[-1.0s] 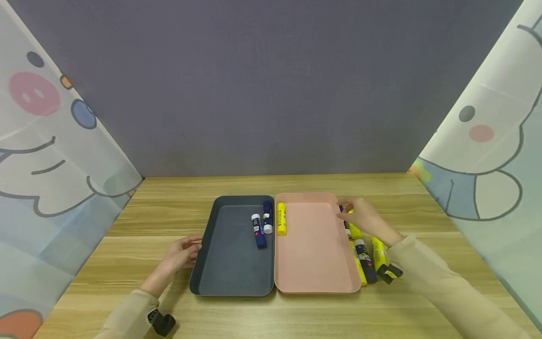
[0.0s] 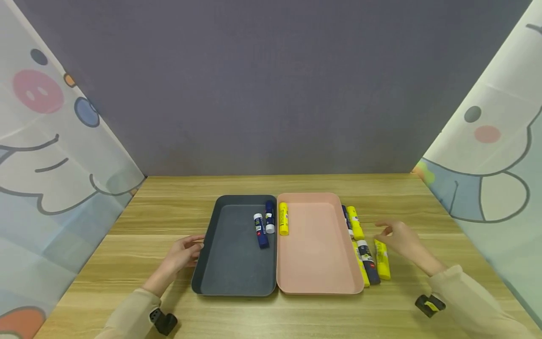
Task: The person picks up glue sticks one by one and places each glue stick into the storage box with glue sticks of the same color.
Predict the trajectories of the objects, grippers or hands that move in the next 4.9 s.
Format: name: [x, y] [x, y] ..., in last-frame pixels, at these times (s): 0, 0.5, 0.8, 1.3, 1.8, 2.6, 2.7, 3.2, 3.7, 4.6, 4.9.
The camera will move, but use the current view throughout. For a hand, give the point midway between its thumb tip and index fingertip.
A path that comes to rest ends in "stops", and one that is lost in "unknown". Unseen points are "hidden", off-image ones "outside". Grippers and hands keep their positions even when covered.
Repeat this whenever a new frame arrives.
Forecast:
yellow glue stick: [383, 259] [383, 259] [383, 259] [383, 259] [382, 259] [383, 260] [383, 260] [382, 253] [376, 243] [356, 228] [348, 223]
right hand: [380, 235] [388, 243] [389, 246] [389, 248] [389, 252] [388, 252] [389, 251] [388, 245] [381, 234] [359, 218] [350, 214]

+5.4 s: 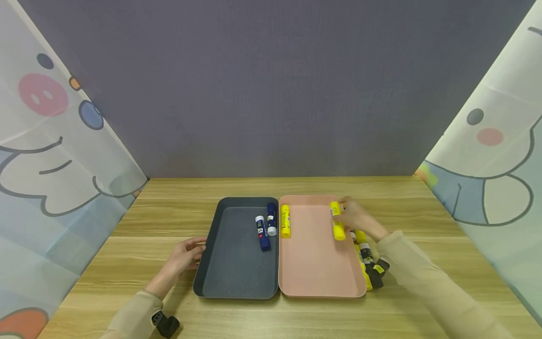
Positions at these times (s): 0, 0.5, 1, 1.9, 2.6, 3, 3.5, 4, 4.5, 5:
yellow glue stick: [337, 220] [325, 217] [316, 218] [309, 221] [307, 221] [302, 222] [294, 221] stops
right hand: [338, 211] [325, 209] [315, 210] [309, 212] [307, 213] [309, 214] [311, 212] [317, 211] [324, 211] [337, 209]

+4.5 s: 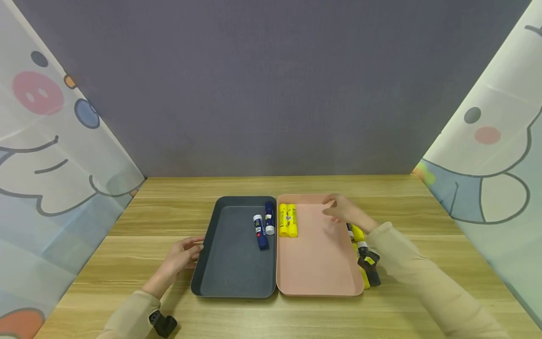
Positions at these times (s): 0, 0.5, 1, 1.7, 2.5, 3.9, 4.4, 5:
yellow glue stick: [357, 233] [357, 233] [357, 233] [357, 233] [357, 233] [354, 224] [355, 224] [355, 215]
right hand: [322, 210] [335, 207] [344, 207] [358, 212] [363, 219] [359, 222] [360, 222] [360, 212]

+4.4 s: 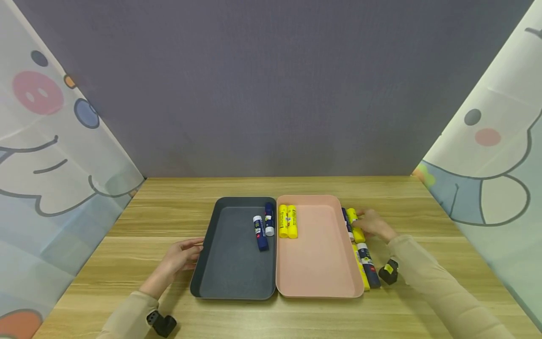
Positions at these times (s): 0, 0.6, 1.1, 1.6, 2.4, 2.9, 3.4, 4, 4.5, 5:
yellow glue stick: [355, 225] [356, 216] [349, 211] [334, 208] [317, 211] [314, 214] [312, 217] [308, 218] [301, 219] [301, 219]
right hand: [360, 223] [360, 213] [353, 207] [336, 203] [318, 207] [314, 210] [312, 214] [310, 215] [314, 210] [320, 208]

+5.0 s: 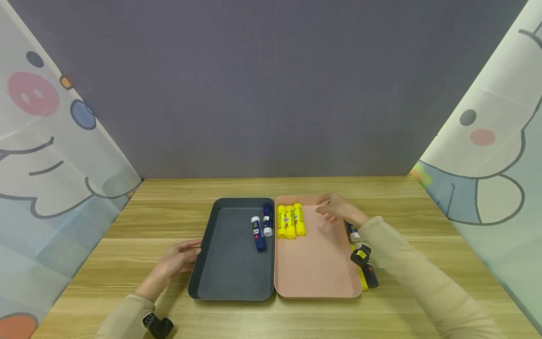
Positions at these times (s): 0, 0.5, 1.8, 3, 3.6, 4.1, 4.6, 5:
dark blue glue stick: [352, 231] [352, 231] [352, 231] [351, 225] [350, 225] [352, 221] [350, 215] [345, 211]
right hand: [318, 208] [328, 206] [356, 215] [353, 221] [352, 223] [354, 220] [352, 210] [347, 206]

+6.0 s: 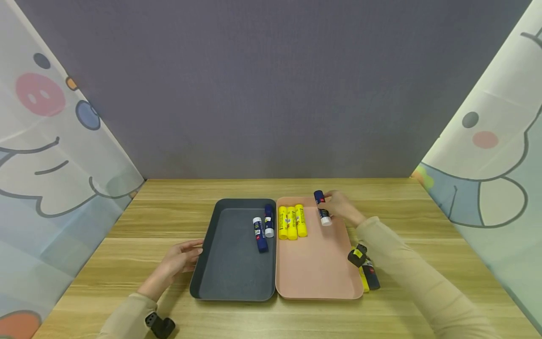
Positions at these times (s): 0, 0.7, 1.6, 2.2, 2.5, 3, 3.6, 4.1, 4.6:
dark blue glue stick: [323, 208] [305, 208] [281, 210] [267, 213] [261, 216] [251, 222] [243, 229] [241, 232] [241, 233]
right hand: [323, 202] [305, 203] [277, 206] [263, 212] [257, 213] [245, 221] [237, 231] stops

